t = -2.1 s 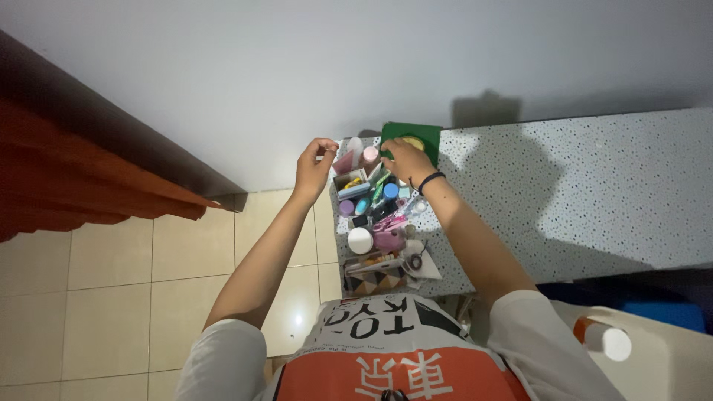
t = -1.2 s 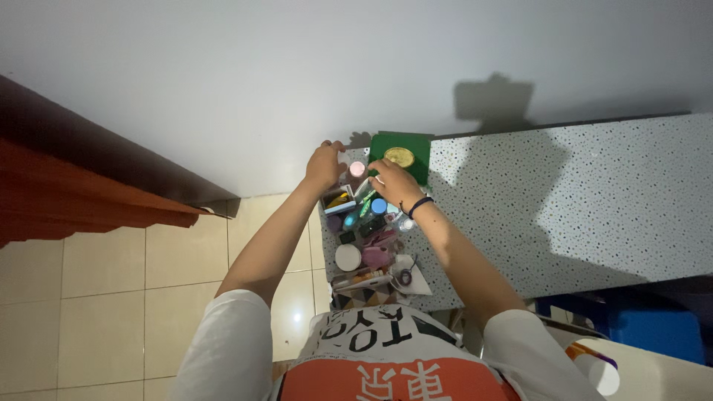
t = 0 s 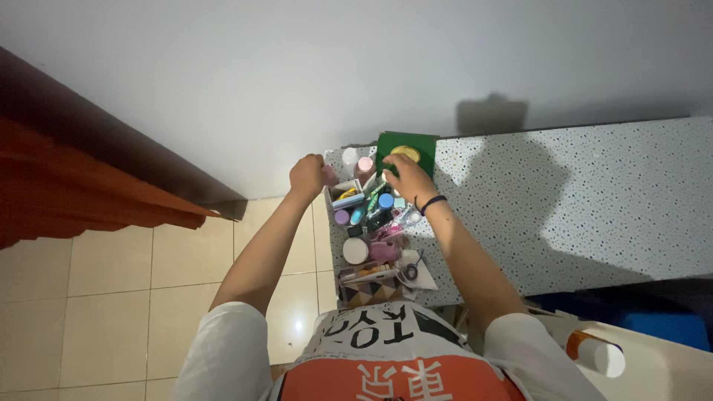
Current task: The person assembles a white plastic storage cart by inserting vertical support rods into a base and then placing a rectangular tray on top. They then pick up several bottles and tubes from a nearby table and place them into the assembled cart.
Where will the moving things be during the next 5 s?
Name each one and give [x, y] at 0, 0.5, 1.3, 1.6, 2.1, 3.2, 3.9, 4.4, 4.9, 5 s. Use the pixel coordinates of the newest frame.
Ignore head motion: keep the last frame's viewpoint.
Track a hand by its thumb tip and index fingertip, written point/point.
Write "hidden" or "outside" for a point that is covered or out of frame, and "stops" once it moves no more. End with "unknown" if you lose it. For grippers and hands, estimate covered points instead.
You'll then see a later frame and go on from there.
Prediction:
pink cosmetic tube with black cap: [330, 175] [312, 200] [320, 252] [342, 265] [367, 279] outside [580, 350] [566, 348] [577, 358] [579, 363]
left hand: [326, 171]/[322, 168] [305, 192]/[300, 196] [317, 244]/[309, 242] [338, 249]/[331, 245] [365, 253]/[364, 247] [560, 314]/[560, 301] [538, 301]/[540, 292] [516, 293]/[517, 287] stops
right hand: [385, 173]/[386, 162] [396, 187]/[399, 174] [387, 232]/[389, 219] [369, 271]/[375, 243] [374, 295]/[383, 277] [577, 360]/[584, 339] [535, 321]/[537, 299] [517, 314]/[521, 295] [517, 316]/[526, 295] [518, 317]/[527, 297]

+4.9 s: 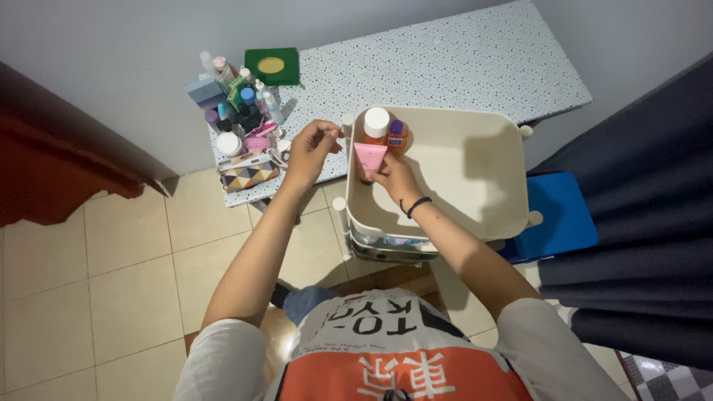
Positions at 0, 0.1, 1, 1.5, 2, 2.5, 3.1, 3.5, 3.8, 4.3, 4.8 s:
left hand: [334, 133]/[338, 132] [335, 133]/[338, 132] [339, 139]/[342, 138] [335, 140]/[339, 138] [328, 142]/[332, 141] [311, 140]/[314, 140] [256, 134]/[261, 132] [214, 129]/[222, 127] [200, 128]/[208, 131] [190, 123]/[197, 123] [190, 102]/[197, 102]
right hand: [370, 175]/[377, 158] [369, 175]/[377, 159] [369, 179]/[377, 163] [390, 175]/[392, 157] [409, 129]/[414, 119] [356, 148]/[356, 137] [270, 165]/[274, 153] [253, 168]/[256, 154] [259, 162]/[263, 150] [256, 141]/[259, 132] [254, 118]/[254, 111]

